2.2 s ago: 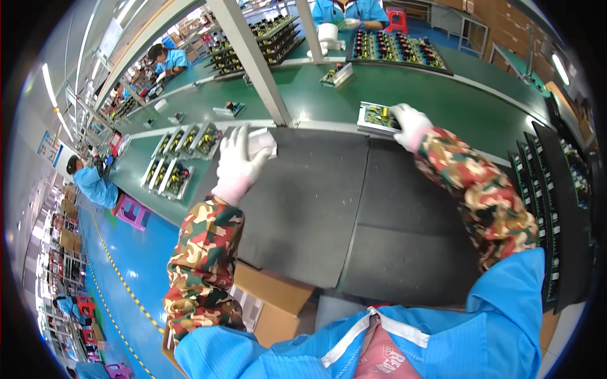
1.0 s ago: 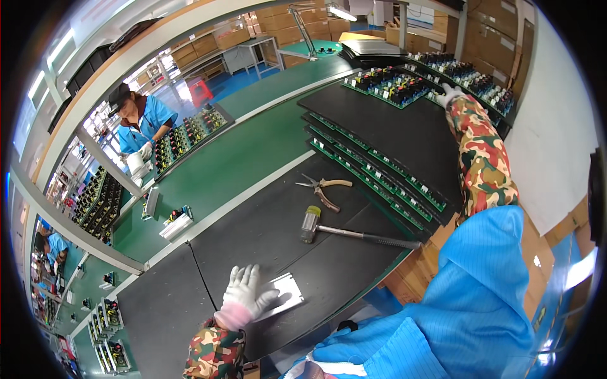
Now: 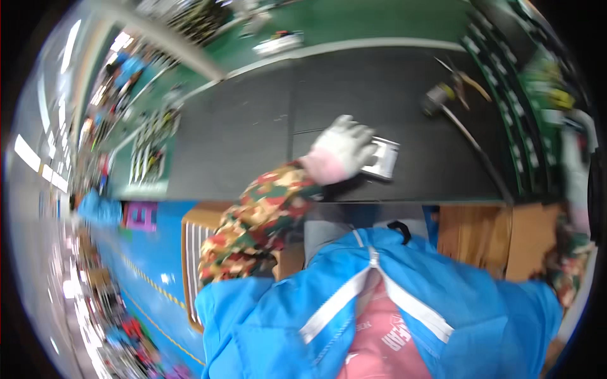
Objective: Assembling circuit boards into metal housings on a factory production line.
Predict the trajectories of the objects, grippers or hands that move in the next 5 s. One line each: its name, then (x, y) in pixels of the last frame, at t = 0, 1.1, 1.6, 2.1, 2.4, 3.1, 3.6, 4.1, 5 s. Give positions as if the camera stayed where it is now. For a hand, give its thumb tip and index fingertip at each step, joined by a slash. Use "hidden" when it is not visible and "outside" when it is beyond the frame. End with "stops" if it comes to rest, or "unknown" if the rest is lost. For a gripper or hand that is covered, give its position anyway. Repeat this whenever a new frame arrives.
silver metal housing: (377, 157) (369, 163) (370, 162) (368, 164) (368, 165) (362, 161) (379, 163) (377, 167) (367, 160)
green circuit board: (550, 87) (410, 188) (412, 185) (410, 184) (408, 184) (390, 171) (389, 162) (377, 164) (368, 159)
left hand: (366, 159)/(368, 148) (369, 154)/(369, 137) (370, 154)/(370, 137) (368, 156)/(368, 139) (369, 156)/(369, 139) (334, 131)/(352, 124) (337, 128)/(359, 128) (341, 156)/(345, 128) (371, 188)/(375, 171)
right hand: (562, 129)/(568, 118) (417, 202)/(424, 190) (418, 200)/(425, 188) (418, 201)/(423, 188) (416, 202)/(420, 188) (388, 197)/(403, 160) (412, 158)/(413, 124) (418, 157)/(411, 121) (393, 186)/(388, 157)

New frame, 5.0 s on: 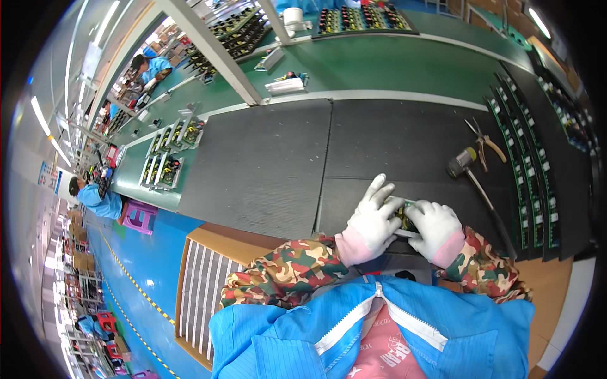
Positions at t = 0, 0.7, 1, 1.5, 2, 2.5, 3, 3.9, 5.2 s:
silver metal housing: (406, 219) (391, 71) (359, 18) stops
green circuit board: (406, 217) (389, 64) (354, 12) stops
bunch of silver metal housings: hidden hidden hidden hidden (243, 294) (243, 294) (237, 287) (223, 297) (287, 118)
bunch of silver metal housings: hidden hidden hidden hidden (246, 265) (246, 265) (246, 258) (221, 269) (342, 114)
left hand: (392, 238)/(399, 222) (315, 222)/(301, 193) (313, 224)/(299, 195) (312, 219)/(299, 190) (263, 308)/(260, 304) (266, 310)/(244, 292) (264, 295)/(255, 286) (238, 297)/(229, 294) (280, 125)/(276, 101)
right hand: (412, 238)/(412, 210) (409, 82)/(406, 74) (387, 98)/(396, 92) (332, 132)/(323, 113) (315, 190)/(296, 171) (276, 260)/(248, 255) (259, 256)/(250, 254) (240, 257)/(235, 252) (351, 129)/(343, 108)

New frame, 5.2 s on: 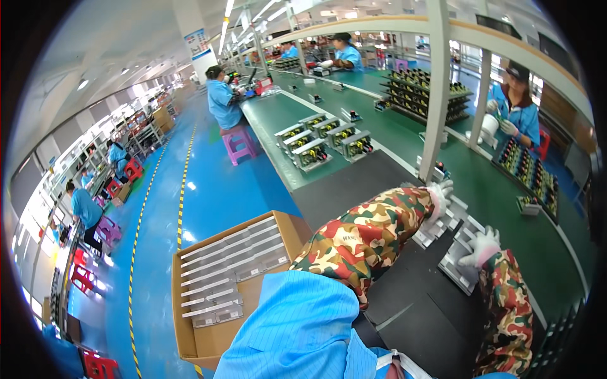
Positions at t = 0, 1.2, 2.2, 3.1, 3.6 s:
bunch of silver metal housings: (438, 216) (459, 221) stops
bunch of silver metal housings: (467, 254) (488, 265) stops
bunch of silver metal housings: (224, 298) (224, 298) (243, 277) (265, 265) (414, 238)
left hand: (431, 214)/(444, 198) (249, 300)/(245, 273) (241, 294)/(240, 286) (253, 279)/(249, 274) (392, 230)/(396, 223)
right hand: (460, 267)/(470, 249) (389, 275)/(389, 254) (411, 332)/(422, 314) (408, 335)/(419, 318) (420, 325)/(429, 314)

